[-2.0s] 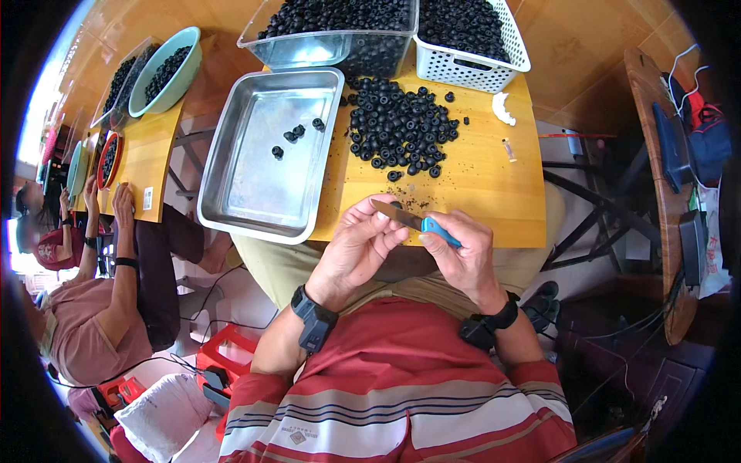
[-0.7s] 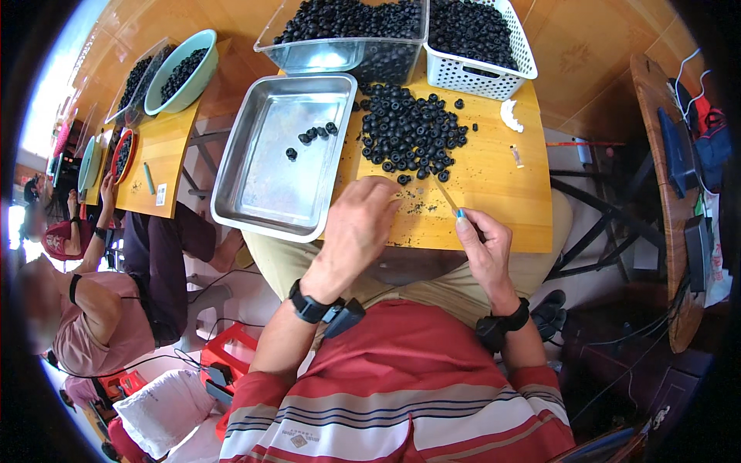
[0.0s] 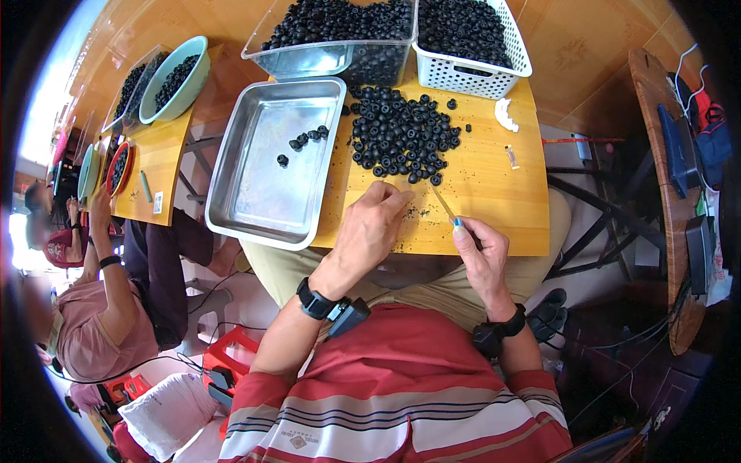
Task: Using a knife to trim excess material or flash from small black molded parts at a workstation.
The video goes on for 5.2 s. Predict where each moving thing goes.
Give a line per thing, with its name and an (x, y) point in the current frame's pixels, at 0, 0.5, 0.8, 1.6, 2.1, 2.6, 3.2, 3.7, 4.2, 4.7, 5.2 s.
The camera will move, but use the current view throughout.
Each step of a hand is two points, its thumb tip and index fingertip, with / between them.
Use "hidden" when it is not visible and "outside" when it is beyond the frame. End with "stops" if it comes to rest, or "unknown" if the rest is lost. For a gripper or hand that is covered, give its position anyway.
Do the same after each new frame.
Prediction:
blue-handled knife: (455, 219) (447, 223) (443, 224) (419, 233) (419, 236) (465, 206) (426, 217) (448, 215) (455, 215) (448, 221) (443, 223)
small black molded part: (395, 197) (398, 206) (399, 211) (401, 214) (400, 217) (400, 236) (409, 246) (319, 189) (285, 153) stops
left hand: (397, 212)/(407, 196) (396, 213)/(399, 200) (389, 212)/(396, 199) (385, 218)/(396, 207) (385, 221)/(397, 208) (390, 234)/(401, 229) (397, 239)/(408, 233) (317, 201)/(313, 191) (312, 225)/(305, 215) (322, 238)/(320, 229) (317, 235)/(318, 226)
right hand: (454, 229)/(452, 223) (446, 232)/(443, 226) (440, 234)/(438, 227) (420, 247)/(427, 229) (417, 250)/(428, 229) (461, 217)/(463, 211) (418, 232)/(421, 222) (438, 227)/(441, 224) (447, 229)/(453, 223) (442, 231)/(447, 224) (439, 236)/(445, 229)

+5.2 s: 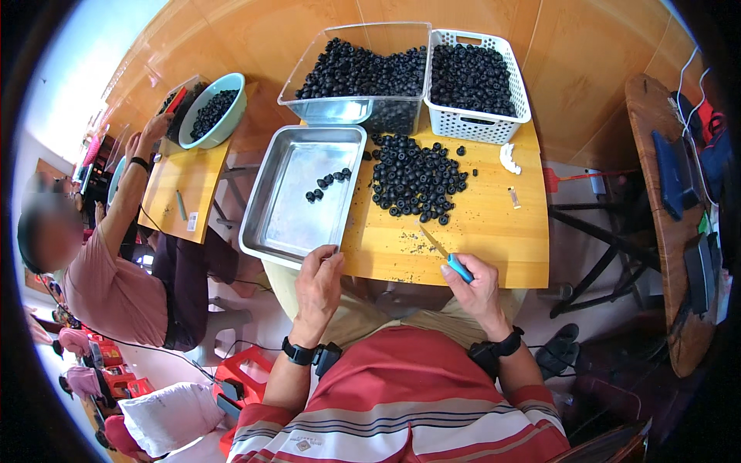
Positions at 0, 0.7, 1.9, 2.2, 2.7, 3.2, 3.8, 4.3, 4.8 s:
left hand: (338, 263)/(339, 255) (356, 249)/(350, 233) (406, 157)/(393, 149) (406, 155)/(392, 143) (419, 150)/(406, 137) (426, 153)/(414, 142) (433, 155)/(421, 141) (443, 155)/(428, 138) (451, 162)/(439, 145)

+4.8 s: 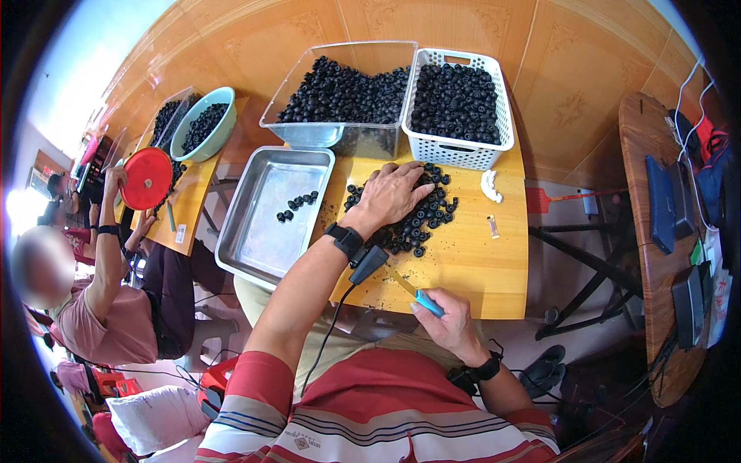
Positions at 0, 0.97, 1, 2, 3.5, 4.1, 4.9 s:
blue-handled knife: (416, 294) (419, 287) (420, 287) (439, 277) (429, 271) (434, 275) (437, 271)
left hand: (430, 188)/(420, 170) (312, 269)/(305, 251) (312, 269)/(306, 251) (328, 281)/(329, 257) (322, 275)/(329, 258) (362, 276)/(366, 261) (408, 264)/(415, 255)
right hand: (414, 306)/(419, 298) (417, 303)/(422, 296) (417, 303)/(422, 296) (431, 289)/(436, 284) (424, 285)/(428, 283) (427, 287)/(430, 289) (431, 285)/(433, 286)

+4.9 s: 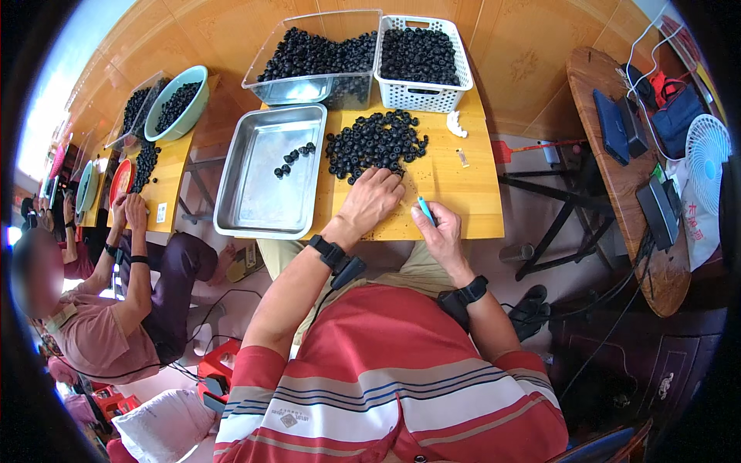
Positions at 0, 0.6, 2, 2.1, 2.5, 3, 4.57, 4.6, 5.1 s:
small black molded part: hidden hidden hidden hidden (373, 220) hidden (371, 212) (371, 212) (370, 203)
left hand: (391, 198)/(395, 190) (392, 197)/(397, 188) (394, 222)/(393, 215) (392, 221)/(390, 214) (379, 225)/(374, 213) (370, 217)/(369, 210) (365, 214)/(372, 202) (366, 213)/(372, 201) (361, 203)/(368, 196)

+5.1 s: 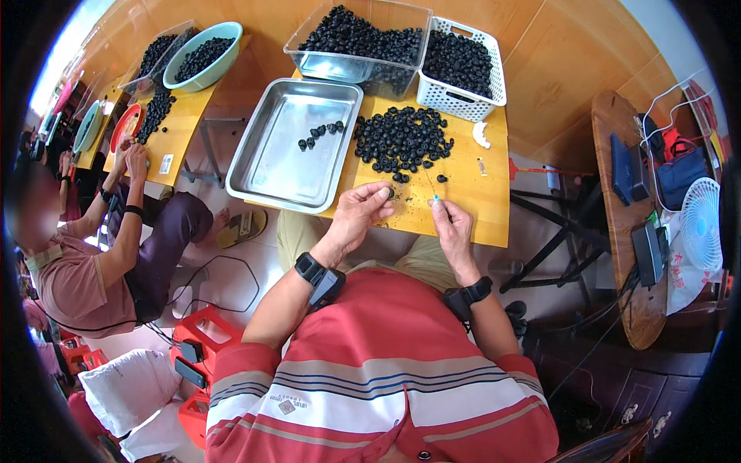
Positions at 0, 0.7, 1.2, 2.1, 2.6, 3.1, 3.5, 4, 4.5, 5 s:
blue-handled knife: (435, 197) (401, 213) (420, 207) (462, 198) (471, 201) (470, 202) (465, 202) (442, 212) (423, 223) (421, 225)
small black molded part: (389, 193) (385, 197) (385, 219) (321, 178) (326, 164) stops
small black molded part: (441, 178) (441, 178) (441, 178) (441, 178) (441, 178) (436, 189) (423, 199) (410, 203) stops
left hand: (383, 192)/(389, 186) (371, 197)/(382, 193) (373, 216)/(385, 214) (323, 182)/(320, 173) (434, 182)/(434, 174) (430, 192)/(439, 185) (423, 205)/(424, 197) (404, 199)/(408, 195) (399, 203)/(403, 204) (395, 208)/(402, 208)
right hand: (434, 204)/(429, 213) (400, 225)/(406, 209) (418, 215)/(419, 207) (453, 202)/(452, 205) (464, 207)/(459, 210) (461, 209)/(458, 211) (456, 209)/(454, 212) (434, 220)/(433, 221) (423, 232)/(426, 222) (419, 236)/(424, 224)

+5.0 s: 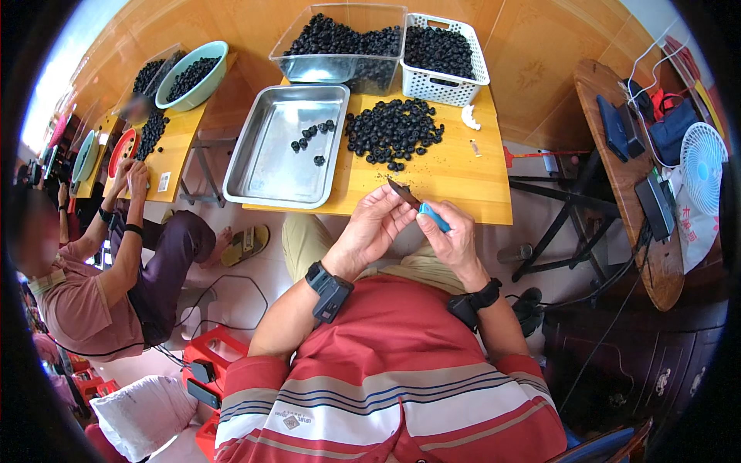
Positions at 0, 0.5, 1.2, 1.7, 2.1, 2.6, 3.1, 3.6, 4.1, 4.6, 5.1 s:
blue-handled knife: (420, 206) (453, 183) (448, 180) (447, 182) (445, 183) (437, 189) (411, 205) (410, 210) (444, 191) stops
small black molded part: (404, 189) (401, 206) (343, 174) (309, 157) stops
small black molded part: hidden hidden hidden hidden hidden (390, 185) (391, 186) (393, 192) (388, 203) (304, 166) (308, 165)
left hand: (392, 192)/(399, 191) (390, 200)/(401, 201) (337, 171)/(335, 161) (391, 176)/(390, 168) (384, 183)/(390, 166) (382, 181)/(385, 178) (381, 188)/(385, 183) (381, 194)/(389, 186) (376, 198)/(386, 196) (307, 171)/(304, 161) (395, 173)/(394, 167)
right hand: (419, 216)/(424, 205) (451, 189)/(448, 188) (449, 185)/(447, 185) unknown

